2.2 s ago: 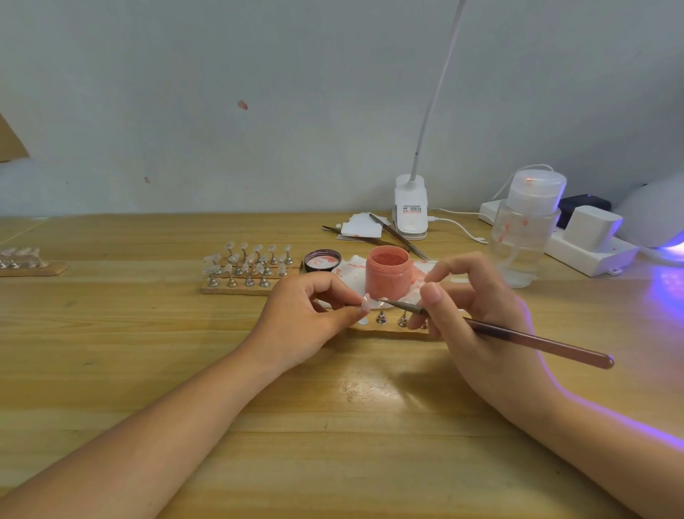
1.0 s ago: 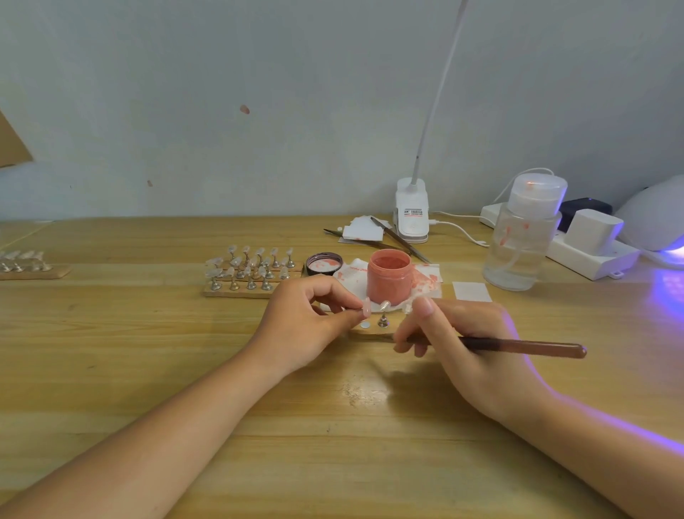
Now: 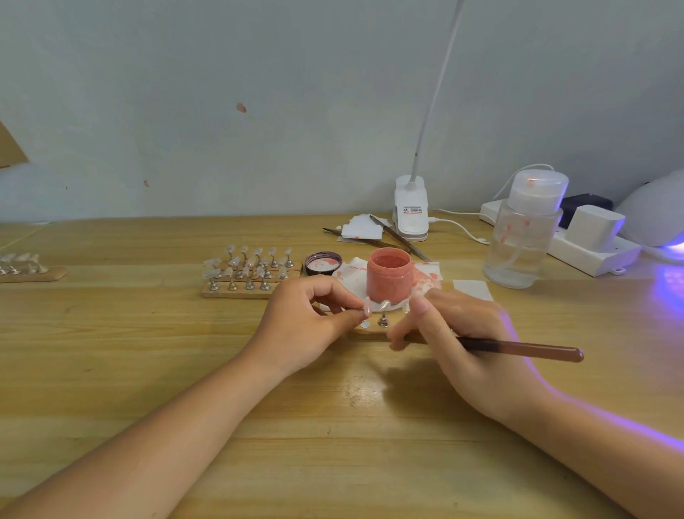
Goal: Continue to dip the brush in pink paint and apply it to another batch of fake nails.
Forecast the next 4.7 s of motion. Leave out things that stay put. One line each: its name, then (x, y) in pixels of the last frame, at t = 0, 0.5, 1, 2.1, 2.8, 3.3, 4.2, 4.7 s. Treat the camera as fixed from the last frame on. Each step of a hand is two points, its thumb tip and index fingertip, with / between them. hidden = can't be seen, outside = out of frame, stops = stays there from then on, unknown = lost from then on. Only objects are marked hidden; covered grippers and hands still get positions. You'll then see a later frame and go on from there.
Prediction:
brown-handled nail brush: (474, 345) (471, 342) (475, 336) (483, 336) (460, 338) (465, 336) (478, 335) (479, 335)
left hand: (373, 311)/(367, 313) (375, 310)/(367, 313) (375, 309)/(367, 311) (369, 307)/(379, 301) (365, 309)/(376, 300) (365, 310)/(376, 302) (365, 309)/(375, 306) (369, 309)/(378, 299)
right hand: (414, 295)/(387, 331) (411, 293)/(387, 327) (420, 288)/(389, 319) (421, 285)/(393, 326) (402, 289)/(379, 315) (407, 286)/(382, 320) (409, 287)/(390, 324) (415, 285)/(391, 329)

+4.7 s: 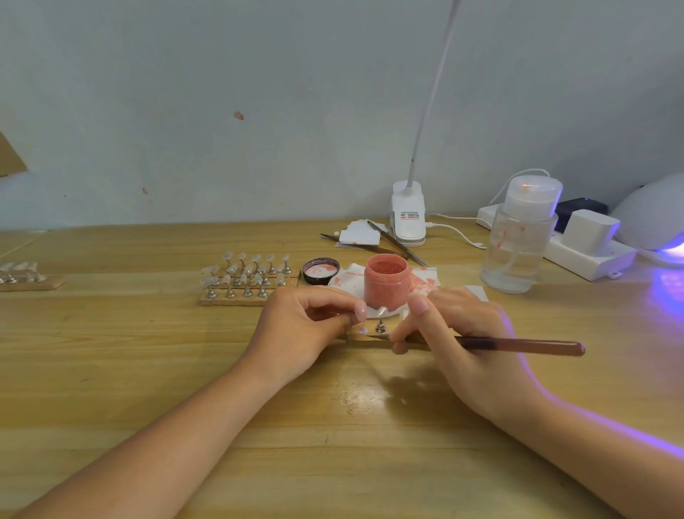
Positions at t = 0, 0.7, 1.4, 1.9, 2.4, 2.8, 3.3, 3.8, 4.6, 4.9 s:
brown-handled nail brush: (474, 342) (469, 341) (473, 347) (468, 347) (469, 347) (477, 341) (478, 342) (498, 333) stops
left hand: (366, 316)/(374, 306) (361, 318)/(370, 318) (374, 309)/(365, 312) (365, 313)/(360, 314) (367, 312)/(362, 312) (372, 309)/(373, 306) (369, 310)/(373, 310) (371, 325)/(368, 319) (391, 338)/(380, 310) (393, 329)/(385, 322)
right hand: (410, 294)/(388, 337) (414, 291)/(387, 326) (408, 296)/(389, 338) (405, 299)/(384, 341) (406, 297)/(386, 338) (421, 285)/(391, 318) (414, 292)/(391, 335) (449, 267)/(410, 283) (445, 271)/(419, 288) (443, 272)/(432, 292)

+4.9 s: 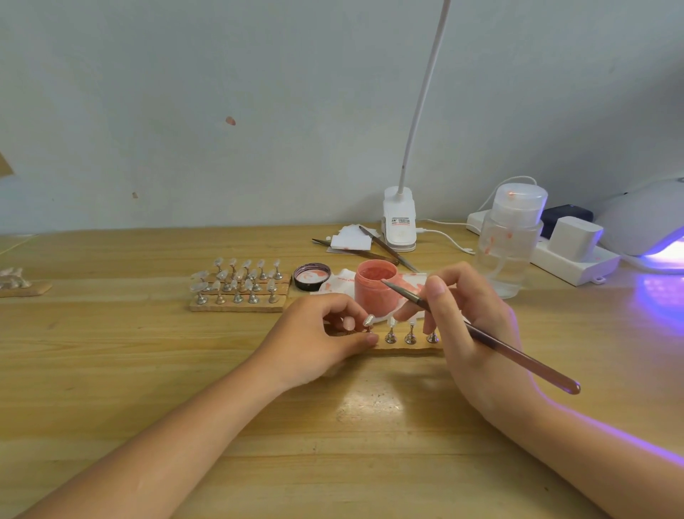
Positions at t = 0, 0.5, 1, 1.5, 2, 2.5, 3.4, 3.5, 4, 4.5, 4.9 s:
brown-handled nail brush: (481, 336) (493, 298) (444, 218) (408, 231) (446, 217) (454, 215) (501, 332) (499, 336) (477, 352) (471, 361) (481, 367)
fake nail on metal stand: (368, 326) (368, 327) (363, 316) (355, 296) (357, 297) stops
left hand: (382, 335)/(374, 328) (379, 333)/(371, 333) (372, 315)/(367, 324) (366, 304)/(364, 302) (363, 301)/(365, 306) (362, 303)/(364, 305) (369, 302)/(368, 307) (365, 303)/(368, 307) (362, 304)/(367, 302) (362, 304)/(367, 294) (360, 306)/(365, 299)
right hand: (429, 279)/(419, 299) (433, 250)/(434, 268) (382, 209)/(416, 234) (355, 243)/(395, 256) (400, 208)/(430, 237) (415, 197)/(438, 234) (443, 270)/(399, 311) (443, 275)/(398, 313) (433, 288)/(389, 324) (422, 294)/(386, 325) (421, 295)/(384, 330)

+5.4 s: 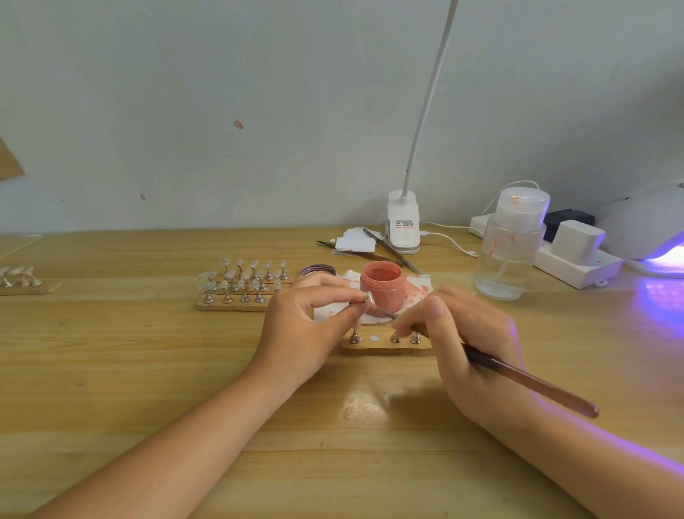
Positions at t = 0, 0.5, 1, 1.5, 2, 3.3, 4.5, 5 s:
brown-handled nail brush: (485, 361) (490, 359) (492, 353) (490, 350) (474, 355) (479, 353) (477, 353) (480, 346)
left hand: (368, 305)/(375, 293) (368, 305)/(375, 295) (370, 304)/(375, 296) (372, 305)/(376, 299) (369, 306)/(377, 296) (369, 299)/(365, 302) (366, 303)/(366, 306) (366, 302)/(365, 309)
right hand: (428, 294)/(395, 329) (432, 292)/(394, 330) (437, 290)/(397, 331) (433, 292)/(395, 332) (428, 290)/(391, 322) (438, 284)/(395, 313) (418, 295)/(387, 335) (417, 288)/(402, 300)

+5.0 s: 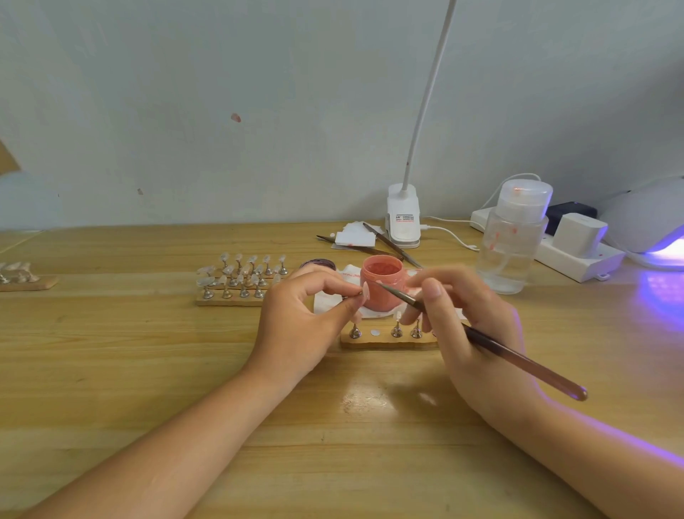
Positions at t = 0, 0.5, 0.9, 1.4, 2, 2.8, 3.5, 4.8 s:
brown-handled nail brush: (482, 339) (473, 354) (478, 355) (480, 355) (482, 354) (472, 347) (494, 340) (429, 334)
fake nail on metal stand: (364, 292) (364, 292) (364, 292) (363, 293) (364, 293) (360, 288) (363, 285) (375, 319)
left hand: (367, 296)/(366, 303) (364, 294)/(365, 301) (364, 296)/(366, 301) (367, 294)/(364, 298) (367, 293)/(366, 298) (362, 289)/(371, 277) (369, 290)/(377, 291) (393, 333)/(382, 299)
right hand: (418, 281)/(403, 293) (412, 291)/(388, 325) (425, 283)/(390, 322) (425, 287)/(391, 326) (433, 284)/(393, 320) (419, 286)/(387, 310) (465, 270)/(410, 294) (369, 320)/(383, 304)

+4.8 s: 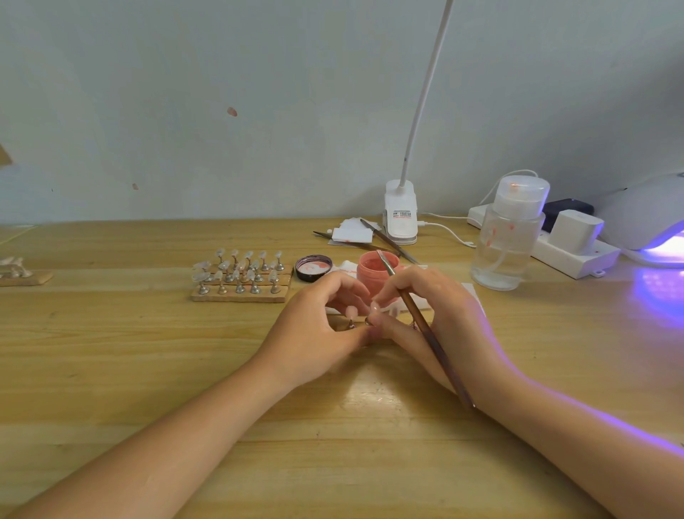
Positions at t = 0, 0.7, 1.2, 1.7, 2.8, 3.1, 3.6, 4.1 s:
brown-handled nail brush: (425, 330) (422, 332) (440, 329) (438, 333) (420, 210) (406, 219) (458, 203) (492, 273)
fake nail on metal stand: (394, 315) (394, 315) (394, 315) (394, 306) (364, 281) stops
left hand: (389, 328)/(378, 295) (384, 326)/(379, 298) (384, 330)/(378, 298) (396, 322)/(387, 293) (367, 292)/(373, 296) stops
right hand: (366, 316)/(379, 300) (364, 324)/(376, 305) (383, 319)/(396, 302) (376, 313)/(391, 296) (369, 207)/(401, 233) (355, 222)/(394, 242) (415, 185)/(438, 221) (434, 228)/(420, 246)

